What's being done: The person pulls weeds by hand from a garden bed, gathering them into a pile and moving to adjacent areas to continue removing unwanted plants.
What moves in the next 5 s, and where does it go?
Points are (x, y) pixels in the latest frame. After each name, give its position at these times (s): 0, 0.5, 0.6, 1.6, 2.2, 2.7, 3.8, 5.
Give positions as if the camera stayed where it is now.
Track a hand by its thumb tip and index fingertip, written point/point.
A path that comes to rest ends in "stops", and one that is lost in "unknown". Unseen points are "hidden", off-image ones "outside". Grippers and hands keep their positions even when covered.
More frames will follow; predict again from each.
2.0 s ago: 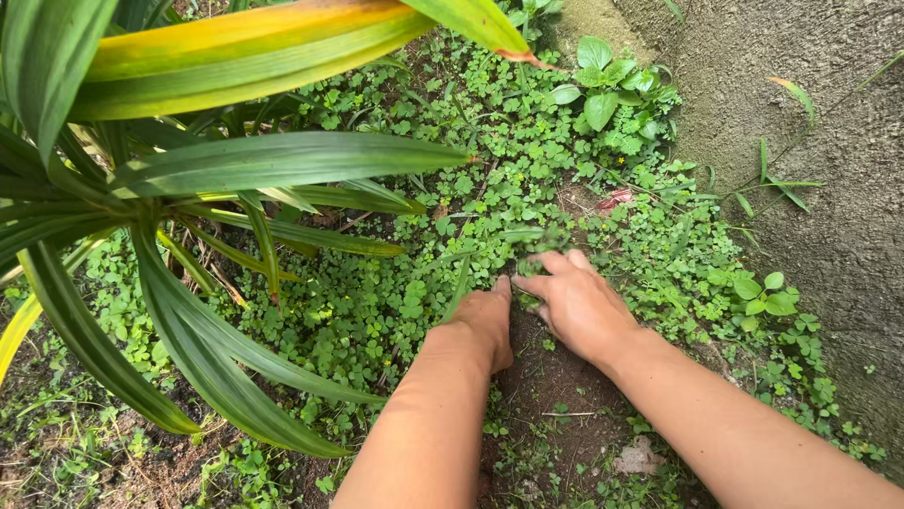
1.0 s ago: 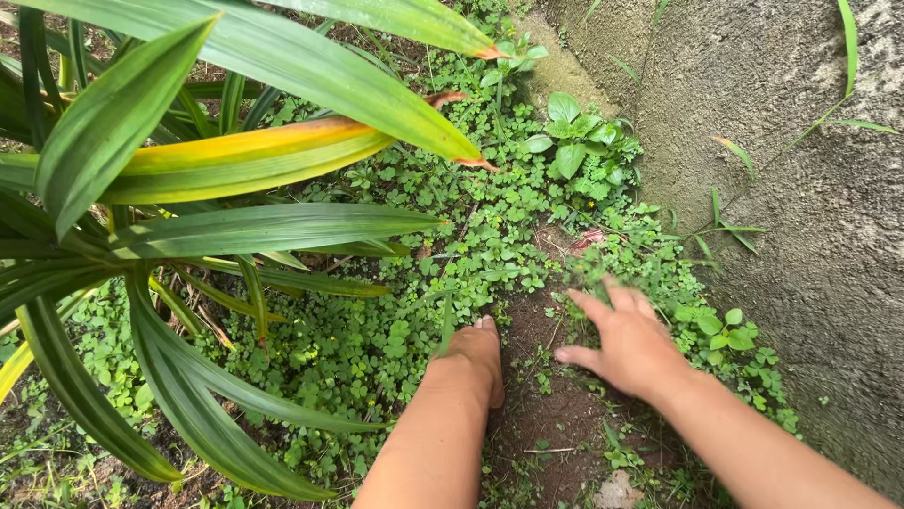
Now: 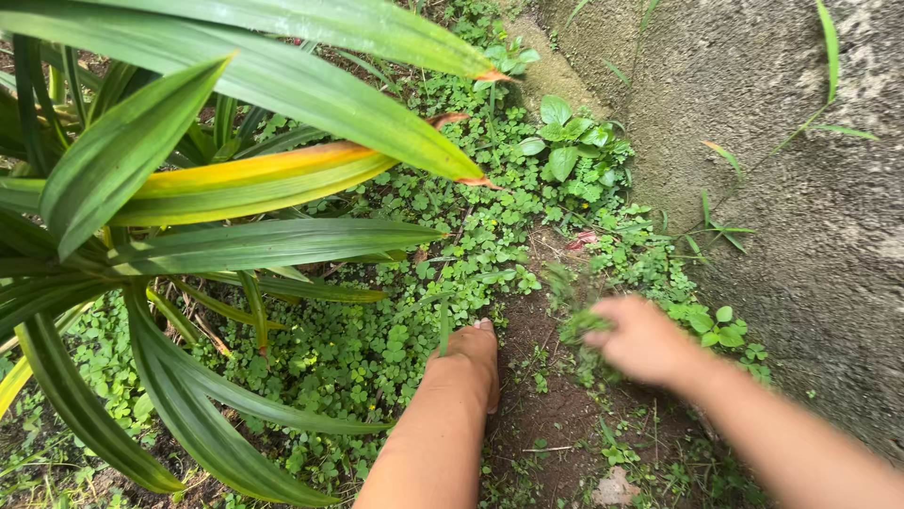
bunch of pulled green weeds: (579, 325) (549, 265) (565, 295) (547, 395) (591, 279) (585, 314) (618, 348) hidden
left hand: (483, 403)/(477, 318) (487, 411)/(481, 313) (489, 409)/(480, 314) (494, 406)/(483, 304) (494, 413)/(482, 316) (484, 403)/(482, 317) (481, 411)/(478, 309) (565, 379)/(571, 277)
right hand: (594, 345)/(584, 339) (566, 361)/(539, 307) (562, 363)/(542, 322) (551, 421)/(563, 426) (571, 311)/(590, 291) (605, 351)/(588, 325) (636, 379)/(628, 366) (639, 363)/(659, 276)

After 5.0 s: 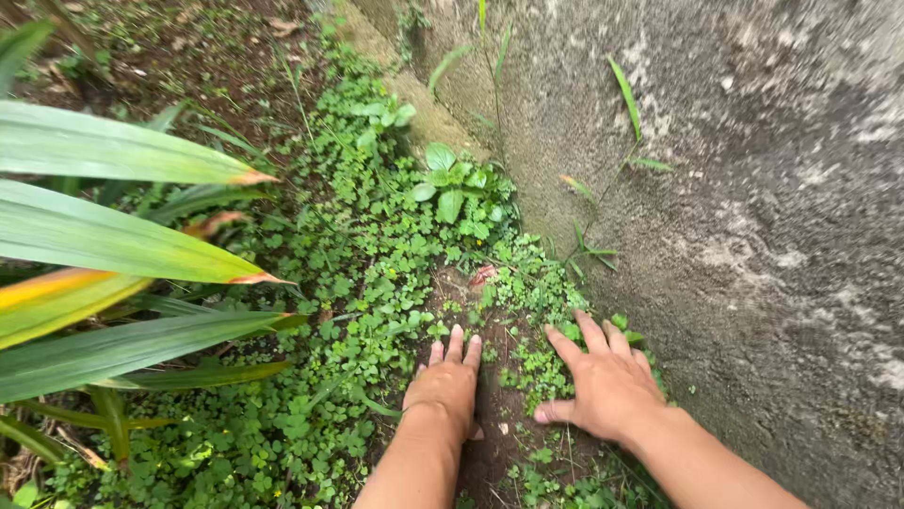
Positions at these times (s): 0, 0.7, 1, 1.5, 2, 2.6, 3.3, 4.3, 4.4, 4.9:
bunch of pulled green weeds: hidden (540, 400) (535, 387) (529, 367) (562, 409) (521, 337) hidden hidden hidden (406, 388)
left hand: (478, 445)/(475, 337) (470, 457)/(481, 345) (467, 448)/(480, 346) (461, 446)/(478, 347) (457, 446)/(480, 348) (457, 448)/(477, 346) (448, 443)/(474, 342) (321, 483)/(312, 423) (323, 492)/(302, 426) (331, 505)/(299, 438)
right hand: (542, 418)/(552, 327) (546, 392)/(536, 386) (516, 385)/(528, 328) (545, 370)/(538, 365) (556, 403)/(551, 393) (510, 403)/(514, 345) (518, 414)/(520, 366) (372, 409)/(351, 342) (368, 433)/(332, 363) (392, 429)/(379, 434)

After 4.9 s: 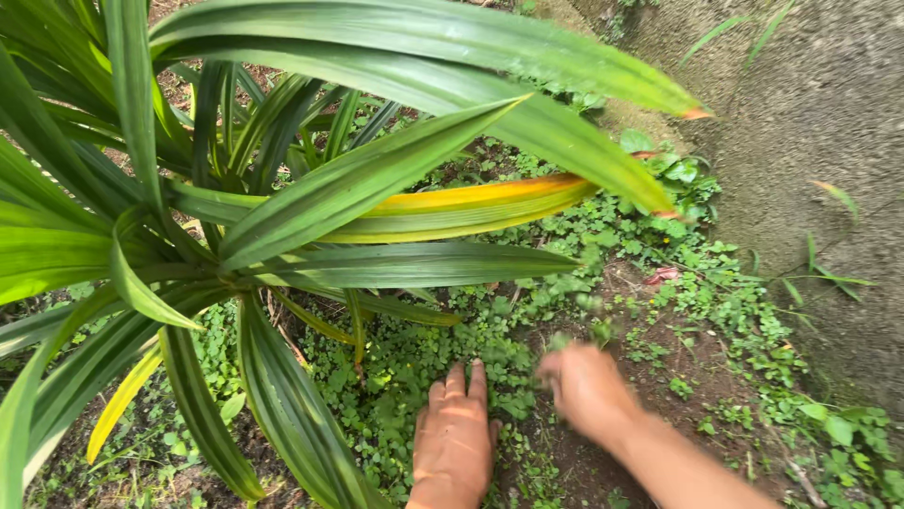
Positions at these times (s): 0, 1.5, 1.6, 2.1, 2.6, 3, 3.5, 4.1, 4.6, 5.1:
bunch of pulled green weeds: (572, 339) outside outside hidden hidden hidden hidden hidden hidden hidden
straight dry stick: (805, 484) (562, 401) (607, 424) (770, 452) stops
left hand: (496, 426)/(471, 359) outside outside outside outside/(659, 472) (633, 431)/(626, 372) (587, 355)/(553, 293) (553, 329)/(564, 277) (554, 321)/(564, 273) (557, 311)/(568, 269)
right hand: (554, 375)/(538, 376) (716, 501)/(705, 490) outside/(766, 508) outside/(840, 483) (749, 490)/(710, 435) (795, 432)/(750, 407) (685, 343)/(669, 306) (556, 290)/(535, 244) (556, 287)/(562, 279) (559, 330)/(553, 323)

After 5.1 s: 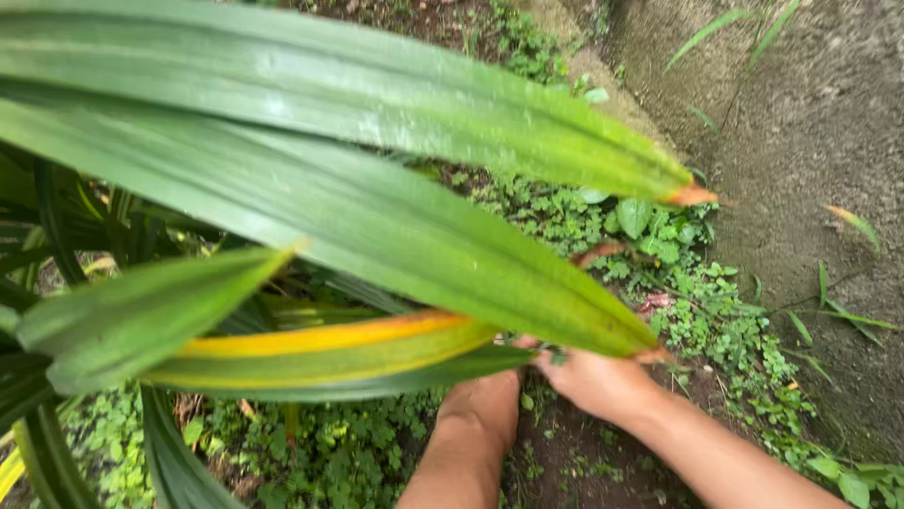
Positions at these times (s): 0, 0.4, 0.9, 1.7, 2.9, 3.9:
forked dry twig: hidden hidden (592, 338) (695, 282) (671, 276) (610, 369)
left hand: (538, 336)/(551, 287) (537, 323)/(549, 278) (520, 328)/(531, 290) (524, 406)/(527, 333) (527, 423)/(515, 336) (529, 427)/(521, 331)
right hand: (540, 356)/(533, 348) (606, 318)/(609, 265) (623, 373)/(591, 358) (710, 321)/(703, 300) (633, 340)/(649, 293) (600, 438)/(595, 412)

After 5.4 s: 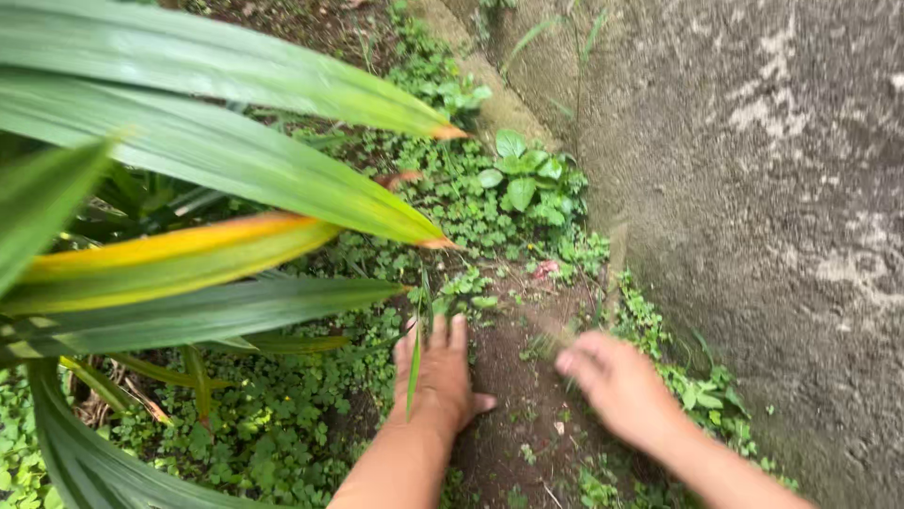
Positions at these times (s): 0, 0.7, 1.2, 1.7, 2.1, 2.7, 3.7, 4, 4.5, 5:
forked dry twig: (600, 325) (578, 311) (551, 344) (545, 386) (602, 349) (603, 383) (638, 397) (617, 407) (604, 387) (597, 427)
left hand: (491, 412)/(452, 317) (521, 455)/(499, 336) (515, 462)/(501, 339) (520, 456)/(499, 340) (514, 462)/(500, 341) (518, 460)/(500, 338) (510, 458)/(496, 336) stops
right hand: (562, 363)/(568, 370) (561, 346)/(583, 341) (537, 380)/(550, 359) (571, 417)/(565, 408) (614, 331)/(618, 296) (620, 366)/(606, 342) (642, 402)/(641, 380) (628, 423)/(611, 402) (590, 390)/(585, 344) (610, 444)/(582, 422)

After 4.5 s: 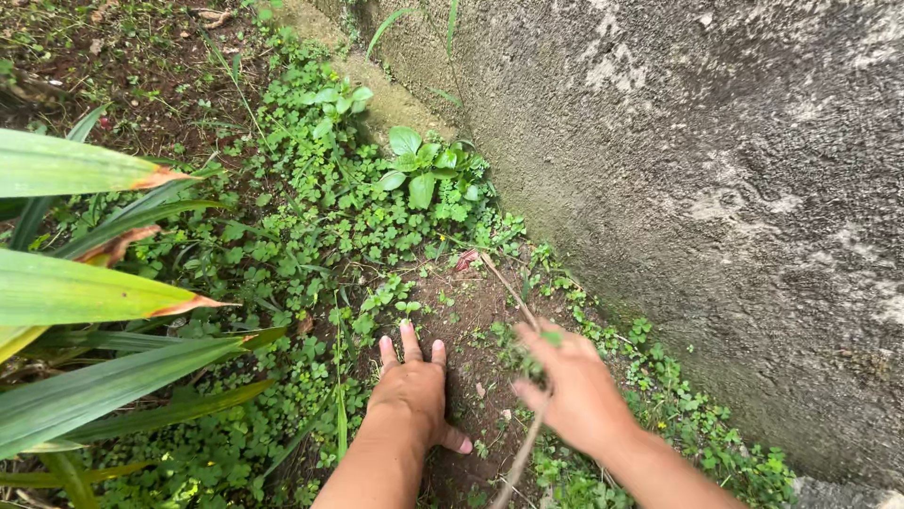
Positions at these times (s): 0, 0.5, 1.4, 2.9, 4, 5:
forked dry twig: (541, 370) (545, 409) (612, 395) (609, 465) (675, 490) (687, 470)
left hand: (464, 459)/(432, 337) (465, 457)/(433, 335) (471, 454)/(433, 340) (575, 479)/(554, 385) outside/(551, 418) outside/(551, 492)
right hand: (528, 376)/(518, 331) (559, 424)/(531, 408) (636, 413)/(627, 378) outside/(603, 492) outside (718, 494)/(713, 481)

